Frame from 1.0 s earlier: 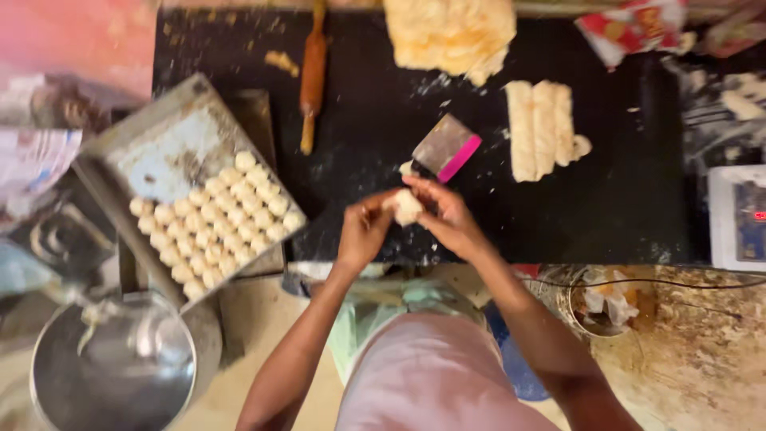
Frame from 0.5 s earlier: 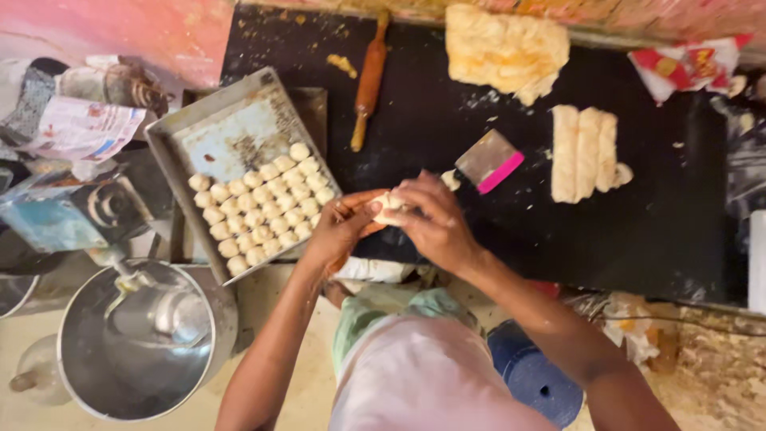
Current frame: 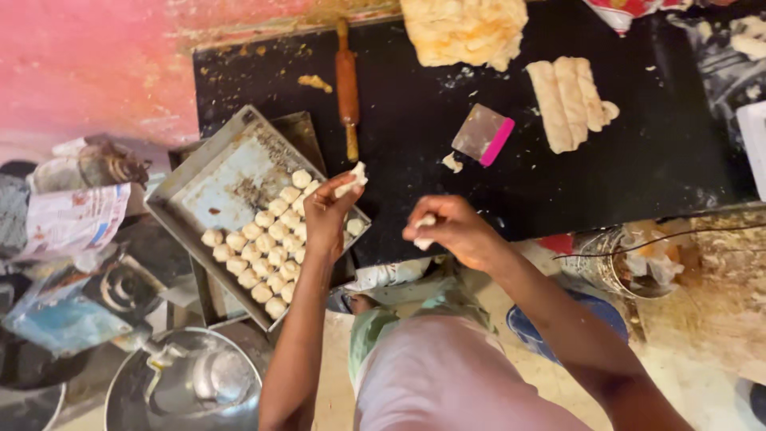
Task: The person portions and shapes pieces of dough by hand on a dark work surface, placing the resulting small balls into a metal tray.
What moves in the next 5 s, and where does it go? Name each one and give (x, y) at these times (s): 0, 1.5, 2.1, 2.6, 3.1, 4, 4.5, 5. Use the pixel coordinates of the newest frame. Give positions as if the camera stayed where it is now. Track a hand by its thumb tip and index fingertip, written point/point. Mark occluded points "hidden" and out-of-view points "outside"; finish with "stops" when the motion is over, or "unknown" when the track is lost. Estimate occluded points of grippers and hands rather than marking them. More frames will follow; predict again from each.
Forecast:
small dough piece: (352, 181) hidden hidden (219, 233) stops
small dough piece: (425, 231) (382, 181) (382, 181) (402, 185) (425, 188) (442, 180) (432, 164) (315, 210)
left hand: (367, 196)/(364, 182) (175, 318)/(175, 277) (227, 253)/(216, 237) (437, 179)/(426, 177) (421, 183)/(416, 177) (439, 196)/(437, 181) (428, 170)/(424, 156) (364, 207)/(369, 181)
right hand: (410, 227)/(414, 216) (236, 307)/(215, 292) (352, 220)/(340, 210) (451, 170)/(440, 159) (434, 188)/(424, 168) (448, 182)/(440, 169) (448, 187)/(446, 180) (374, 202)/(365, 188)

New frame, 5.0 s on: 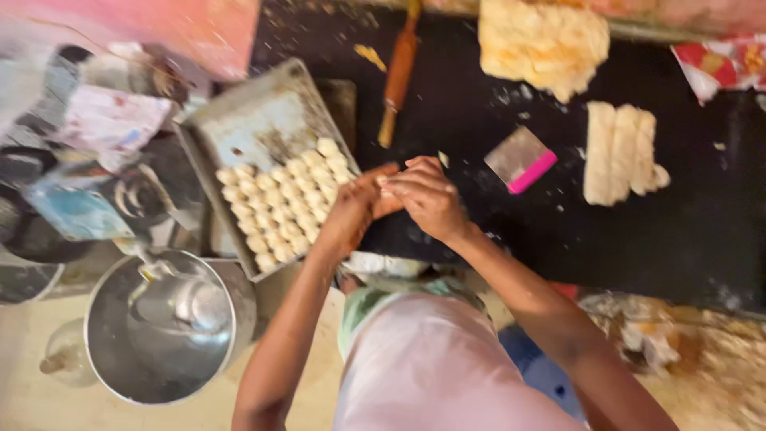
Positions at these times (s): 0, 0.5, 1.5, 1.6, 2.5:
small dough piece: (331, 179) (183, 193) (302, 154) stops
long dough strip: (600, 153) (600, 153) hidden hidden (488, 230)
left hand: (379, 190)/(392, 166) (115, 216)/(85, 188) (516, 223)/(515, 200) (528, 216)/(528, 209) (472, 219)/(472, 204)
right hand: (390, 188)/(386, 171) (207, 192)/(198, 177) unknown

